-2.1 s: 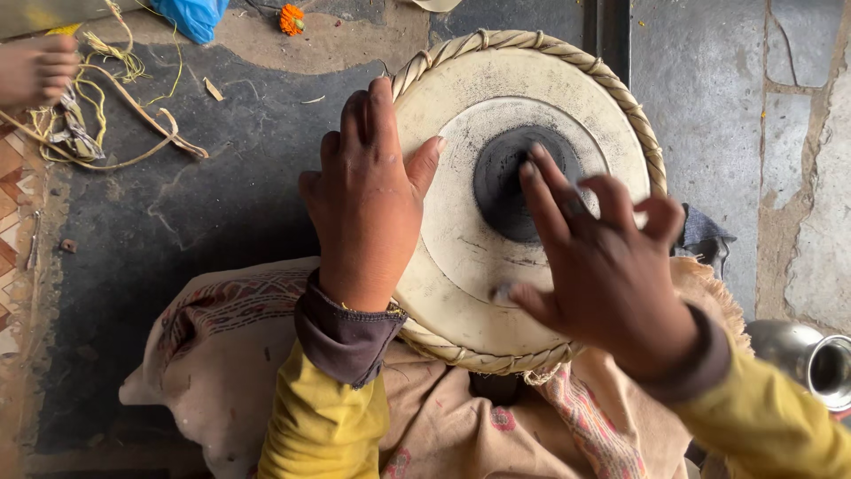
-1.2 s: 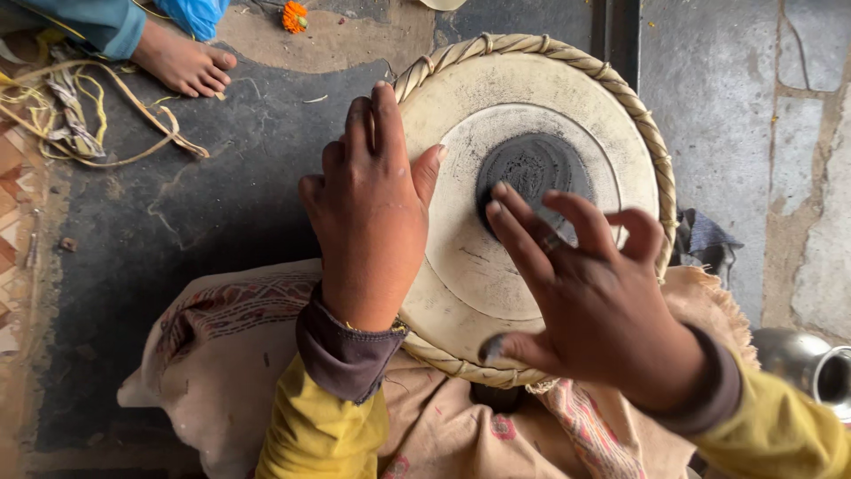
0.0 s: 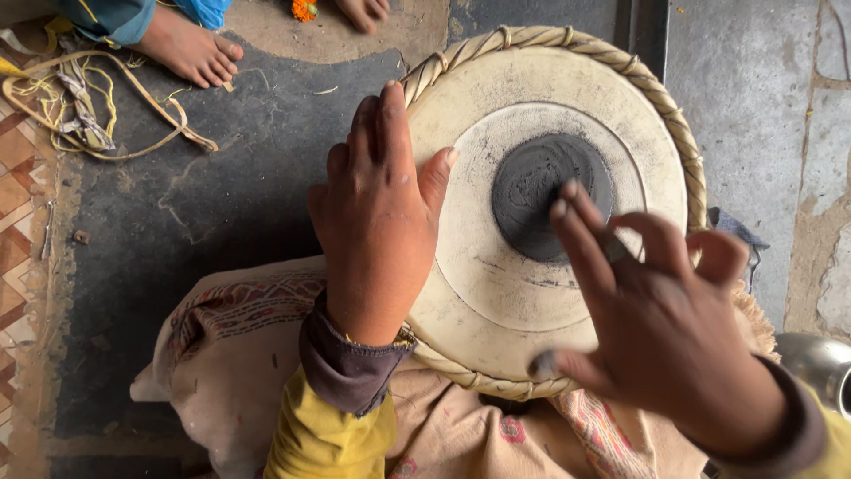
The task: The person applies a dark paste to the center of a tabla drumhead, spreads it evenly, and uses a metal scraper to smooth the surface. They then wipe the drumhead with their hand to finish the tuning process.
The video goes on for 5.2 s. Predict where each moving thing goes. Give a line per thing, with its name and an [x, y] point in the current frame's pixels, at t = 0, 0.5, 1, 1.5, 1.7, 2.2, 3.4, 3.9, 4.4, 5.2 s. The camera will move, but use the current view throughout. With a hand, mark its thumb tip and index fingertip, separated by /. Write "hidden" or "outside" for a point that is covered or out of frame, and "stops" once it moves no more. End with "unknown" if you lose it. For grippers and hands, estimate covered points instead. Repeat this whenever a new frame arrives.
right hand: [518, 344]/[555, 199] [494, 312]/[522, 184] [498, 363]/[513, 225] [508, 347]/[539, 211] [496, 336]/[518, 210] [508, 346]/[549, 218] [496, 345]/[533, 200] [509, 328]/[558, 187] [509, 287]/[565, 166] [514, 331]/[534, 221]

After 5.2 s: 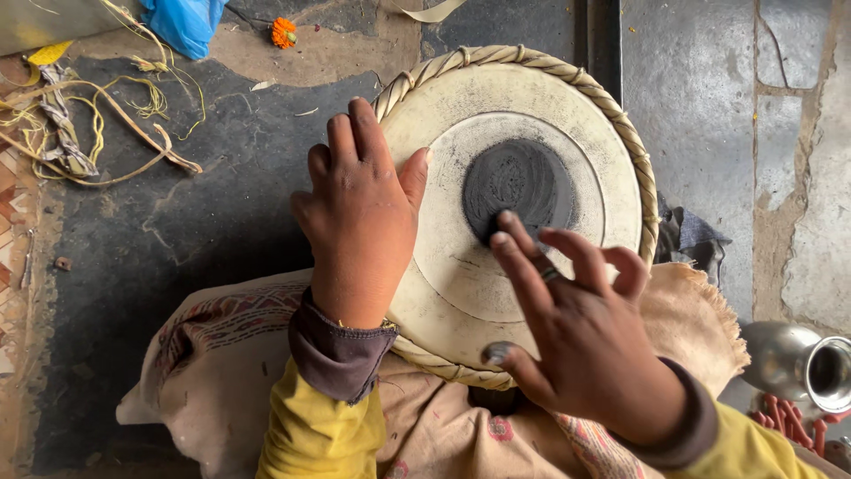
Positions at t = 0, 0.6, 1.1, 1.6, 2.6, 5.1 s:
tabla drum with black center: [500, 217] [503, 216] [503, 218] [504, 219] [501, 217] [368, 187]
left hand: [421, 151]/[351, 101] [425, 155]/[357, 109] [431, 154]/[359, 109] [429, 157]/[361, 116] [418, 161]/[352, 117] [261, 115]/[245, 94]
right hand: [494, 326]/[506, 222] [481, 314]/[518, 199] [475, 294]/[518, 179] [476, 285]/[521, 174] [468, 341]/[499, 214] [720, 285]/[735, 269]

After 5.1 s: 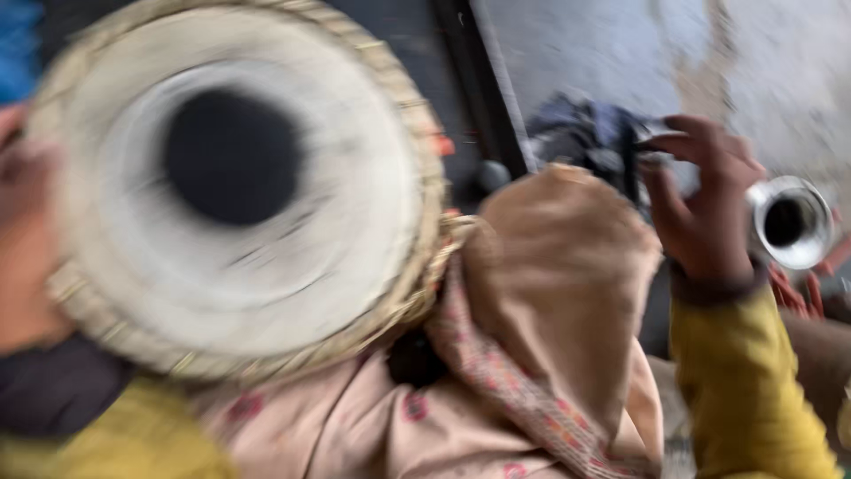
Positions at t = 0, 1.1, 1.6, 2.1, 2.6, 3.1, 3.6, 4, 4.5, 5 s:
tabla drum with black center: [239, 189] [319, 180] [319, 173] [320, 166] [309, 172] [311, 169] [309, 169] [307, 170] [314, 166] [315, 169]
left hand: [62, 154]/[40, 137] [150, 134]/[126, 88] [164, 124]/[134, 68] [149, 99]/[135, 46] [146, 95]/[130, 40] [147, 99]/[129, 51] [147, 104]/[127, 52] [144, 103]/[122, 50] [151, 102]/[129, 52] [154, 106]/[132, 54]
right hand: [631, 168]/[644, 144] [340, 271]/[276, 160] [324, 339]/[269, 204] [318, 330]/[249, 189] [333, 300]/[264, 184] [314, 353]/[255, 221] [315, 338]/[273, 193] [310, 299]/[249, 171] [326, 359]/[269, 221] [293, 305]/[242, 169]

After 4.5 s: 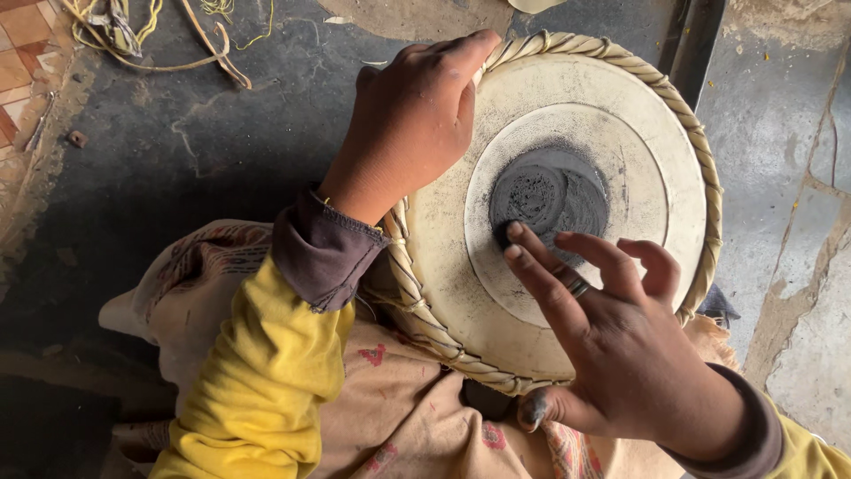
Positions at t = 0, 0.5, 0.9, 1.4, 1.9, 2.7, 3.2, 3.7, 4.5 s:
right hand: [524, 398]/[521, 245] [509, 329]/[535, 194] [501, 375]/[507, 229] [527, 381]/[545, 230] [521, 333]/[578, 201] [495, 361]/[550, 217] [465, 372]/[538, 228] [490, 333]/[536, 211] [472, 361]/[519, 211]

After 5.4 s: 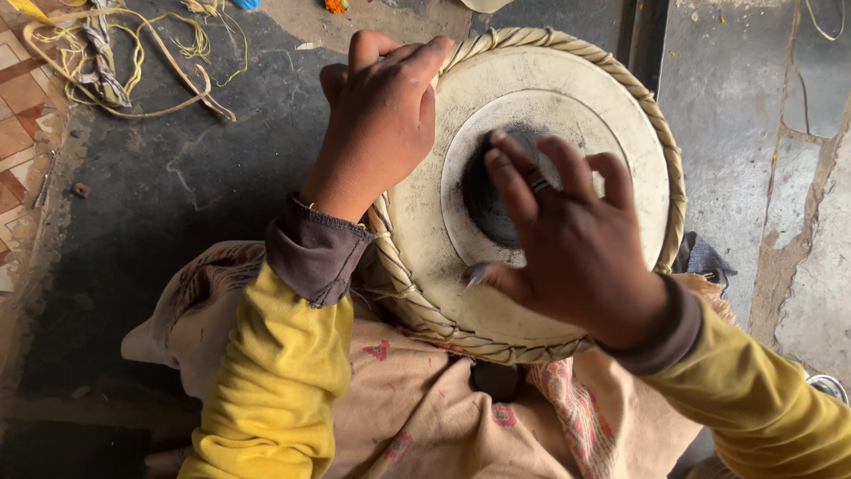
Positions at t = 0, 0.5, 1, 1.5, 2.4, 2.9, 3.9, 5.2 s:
right hand: [469, 284]/[503, 164] [471, 327]/[494, 189] [489, 293]/[526, 151] [478, 316]/[489, 192] [473, 310]/[482, 193] [489, 332]/[502, 213] [478, 337]/[491, 211] [470, 291]/[486, 168]

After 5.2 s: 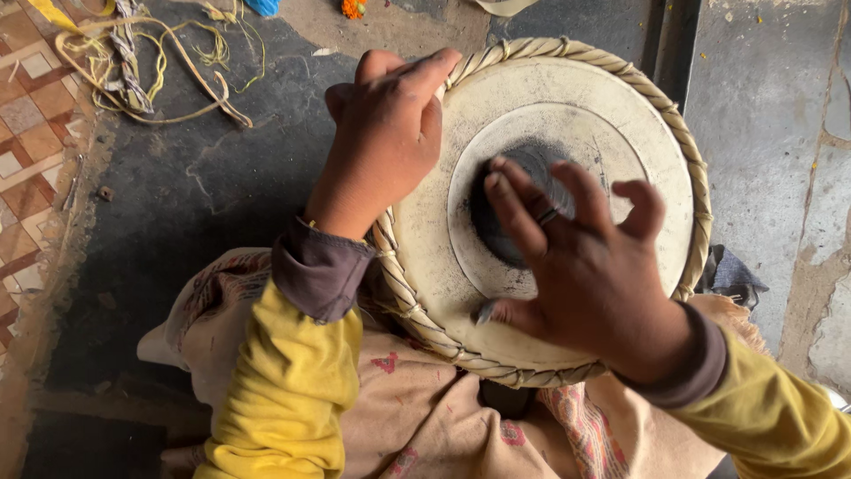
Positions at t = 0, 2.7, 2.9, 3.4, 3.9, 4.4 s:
tabla drum with black center: [539, 213] hidden [505, 185] [524, 198] stops
right hand: [478, 306]/[497, 179] [731, 329]/[756, 307] [779, 320]/[827, 305] [583, 267]/[601, 199] [476, 346]/[494, 203] [487, 356]/[517, 207]

